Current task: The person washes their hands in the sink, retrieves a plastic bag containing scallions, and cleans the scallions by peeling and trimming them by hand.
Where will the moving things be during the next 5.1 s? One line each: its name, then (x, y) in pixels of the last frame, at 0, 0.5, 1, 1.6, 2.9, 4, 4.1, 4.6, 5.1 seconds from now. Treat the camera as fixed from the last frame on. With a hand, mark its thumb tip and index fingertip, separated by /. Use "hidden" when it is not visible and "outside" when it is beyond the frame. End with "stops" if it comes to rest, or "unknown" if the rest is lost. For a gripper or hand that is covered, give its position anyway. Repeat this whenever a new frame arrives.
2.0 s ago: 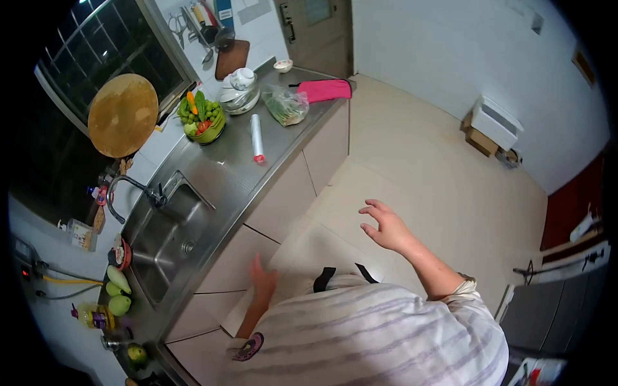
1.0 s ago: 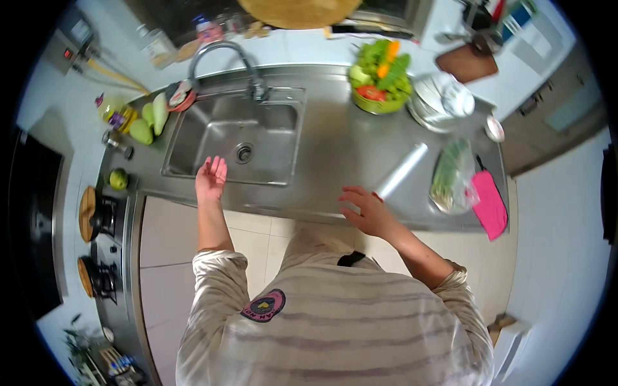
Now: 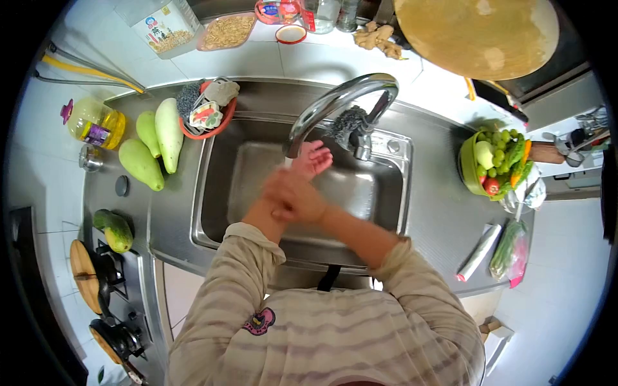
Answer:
clear plastic bag of scallions: (509, 251) (509, 251) (509, 251) (509, 251) (509, 251) (509, 251) (509, 251) (509, 251) (489, 264)
bunch of green scallions: (504, 251) (504, 251) (504, 251) (504, 251) (504, 251) (504, 251) (504, 251) (505, 248) (483, 262)
left hand: (310, 146)/(318, 146) (305, 179)/(307, 171) (291, 163)/(299, 155) (299, 156)/(306, 157) (302, 220)/(302, 201) (310, 230)/(307, 210) (319, 232)/(319, 212) (408, 256)/(415, 236) (413, 255)/(428, 236)
right hand: (278, 209)/(273, 196) (277, 171)/(277, 163) (278, 165)/(275, 156) (293, 171)/(296, 169) (331, 241)/(328, 228) (477, 252)/(493, 244) (504, 260)/(520, 260) (498, 265)/(503, 263) (476, 293)/(486, 280)

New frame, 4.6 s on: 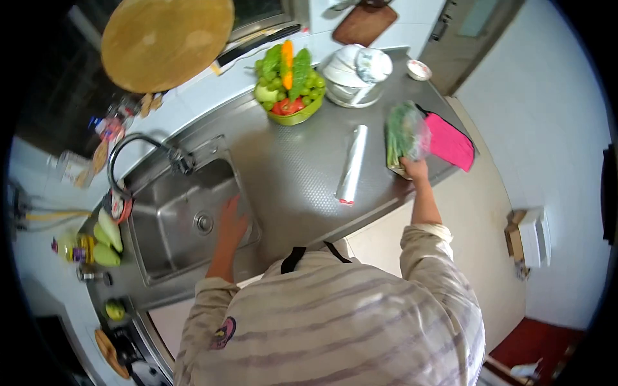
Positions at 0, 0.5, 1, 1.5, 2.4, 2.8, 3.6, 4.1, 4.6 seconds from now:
clear plastic bag of scallions: (407, 137) (326, 167) (259, 201) (272, 198) (278, 194) (272, 198) (257, 196) (246, 206) (246, 206)
single green scallion: hidden hidden hidden hidden hidden hidden (273, 185) (248, 166) (162, 209)
bunch of green scallions: (397, 138) (312, 172) (246, 206) (256, 202) (259, 195) (237, 187) (212, 191) (131, 225) (131, 225)
left hand: (244, 216)/(238, 197) (232, 212)/(223, 191) (255, 228)/(265, 220) (253, 214)/(259, 208) (265, 206)/(270, 201) (243, 186)/(248, 182) (268, 215)/(272, 200) (240, 196)/(246, 189) (169, 217)/(173, 211)
right hand: (404, 159)/(415, 154) (341, 205)/(347, 185) (296, 216)/(282, 197) (303, 201)/(306, 186) (299, 191)/(301, 190) (294, 190)/(296, 189) (282, 200)/(281, 199) (256, 194)/(251, 191) (186, 222)/(184, 217)

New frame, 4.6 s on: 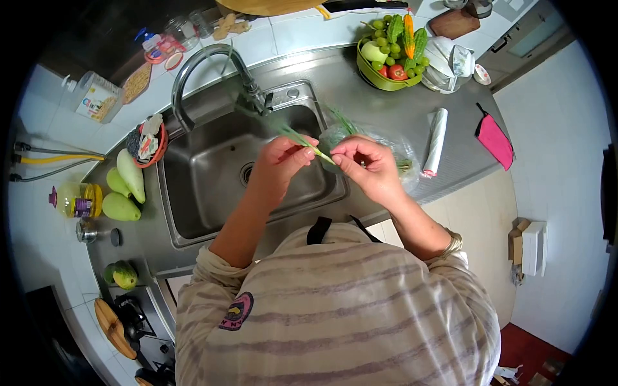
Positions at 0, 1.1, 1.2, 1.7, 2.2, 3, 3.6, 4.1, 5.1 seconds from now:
single green scallion: (297, 139) (249, 168) (258, 169) (248, 167) (244, 160) (244, 159) (245, 161) (241, 164) (239, 172)
left hand: (312, 151)/(317, 144) (283, 161)/(284, 153) (281, 158)/(284, 150) (281, 160)/(280, 151) (271, 157)/(272, 150) (274, 161)/(271, 152) (275, 159)/(272, 153) (279, 163)/(277, 156) (274, 162)/(272, 159)
right hand: (337, 160)/(335, 154) (300, 155)/(302, 149) (300, 151)/(302, 146) (296, 153)/(295, 145) (312, 135)/(313, 132) (290, 158)/(290, 149) (293, 159)/(293, 154) (297, 159)/(295, 156) (290, 157)/(291, 155)

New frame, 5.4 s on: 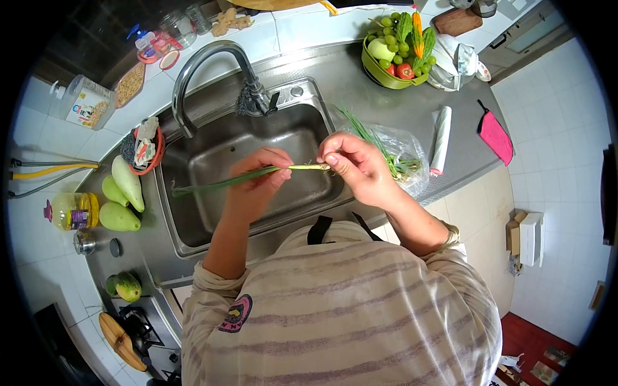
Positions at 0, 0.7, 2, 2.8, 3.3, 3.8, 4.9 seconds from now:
single green scallion: (256, 175) (252, 179) (247, 175) (244, 192) (248, 193) (246, 179) (245, 174)
left hand: (288, 173)/(286, 169) (295, 178)/(292, 171) (285, 177)/(281, 168) (295, 174)/(290, 173) (293, 173)/(287, 174) (285, 170)/(278, 166) (281, 167)/(266, 151)
right hand: (325, 159)/(324, 158) (313, 173)/(312, 168) (316, 175)/(314, 165) (313, 173)/(313, 169) (307, 170)/(310, 168) (316, 154)/(316, 150) (327, 142)/(325, 140)

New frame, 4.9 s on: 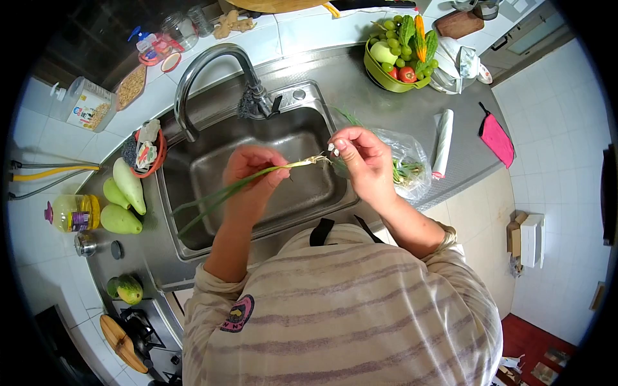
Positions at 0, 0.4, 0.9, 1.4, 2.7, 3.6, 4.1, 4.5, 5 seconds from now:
single green scallion: (249, 179) (253, 189) (250, 179) (246, 174) (231, 150) (285, 148) (344, 131) (322, 132) (333, 129)
bunch of green scallions: (398, 170) (398, 170) (398, 170) (398, 170) (398, 170) (382, 141) (395, 129) (421, 136) (392, 145)
small sprig of scallions: hidden hidden hidden hidden hidden hidden (369, 139) (341, 136) (354, 135)
left hand: (285, 172)/(271, 157) (290, 177)/(278, 158) (293, 175)/(278, 160) (285, 172)/(267, 158) (253, 158)/(249, 148) (314, 166)/(316, 160) (369, 160)/(366, 158) (353, 149)/(350, 149) (363, 154)/(359, 154)
right hand: (332, 148)/(330, 146) (315, 171)/(316, 161) (318, 167)/(319, 162) (325, 146)/(321, 147) (299, 202)/(295, 179) (384, 157)/(381, 155) (382, 149)/(378, 145) (408, 140)/(404, 139) (375, 157)/(370, 156)

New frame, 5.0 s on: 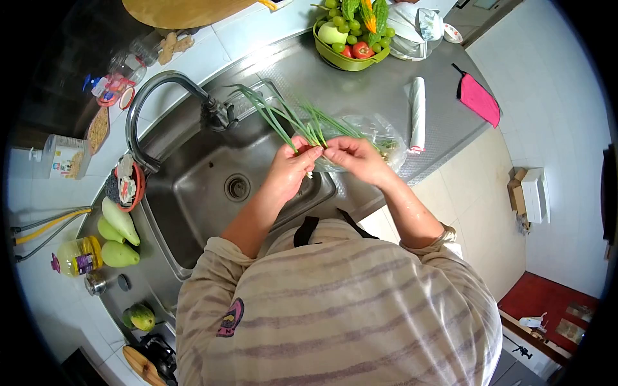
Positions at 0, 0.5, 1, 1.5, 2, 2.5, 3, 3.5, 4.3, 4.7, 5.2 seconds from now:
single green scallion: (279, 129) (260, 137) (259, 129) (237, 143) (256, 134) (232, 142) (220, 146) (198, 158) (202, 170) (205, 172) (201, 167)
small sprig of scallions: (304, 130) (282, 136) (288, 133) (261, 135) (281, 135) (251, 133) (235, 138) (215, 145) (213, 157) stops
left hand: (317, 149)/(313, 149) (296, 145)/(298, 145) (295, 148)/(296, 146) (272, 145)/(275, 146) (294, 158)/(298, 161) (268, 148)/(275, 149) (249, 146)/(255, 145) (228, 153)/(235, 152) (254, 165)/(254, 159) (259, 167)/(260, 164) (248, 165)/(247, 157)
right hand: (330, 149)/(327, 148) (336, 143)/(331, 144) (317, 160)/(317, 157) (353, 142)/(353, 144) (299, 156)/(298, 152) (297, 165)/(298, 159) (312, 165)/(313, 161) (314, 153)/(310, 136) (275, 169)/(278, 163) (272, 170)/(272, 164) (282, 154)/(276, 154)

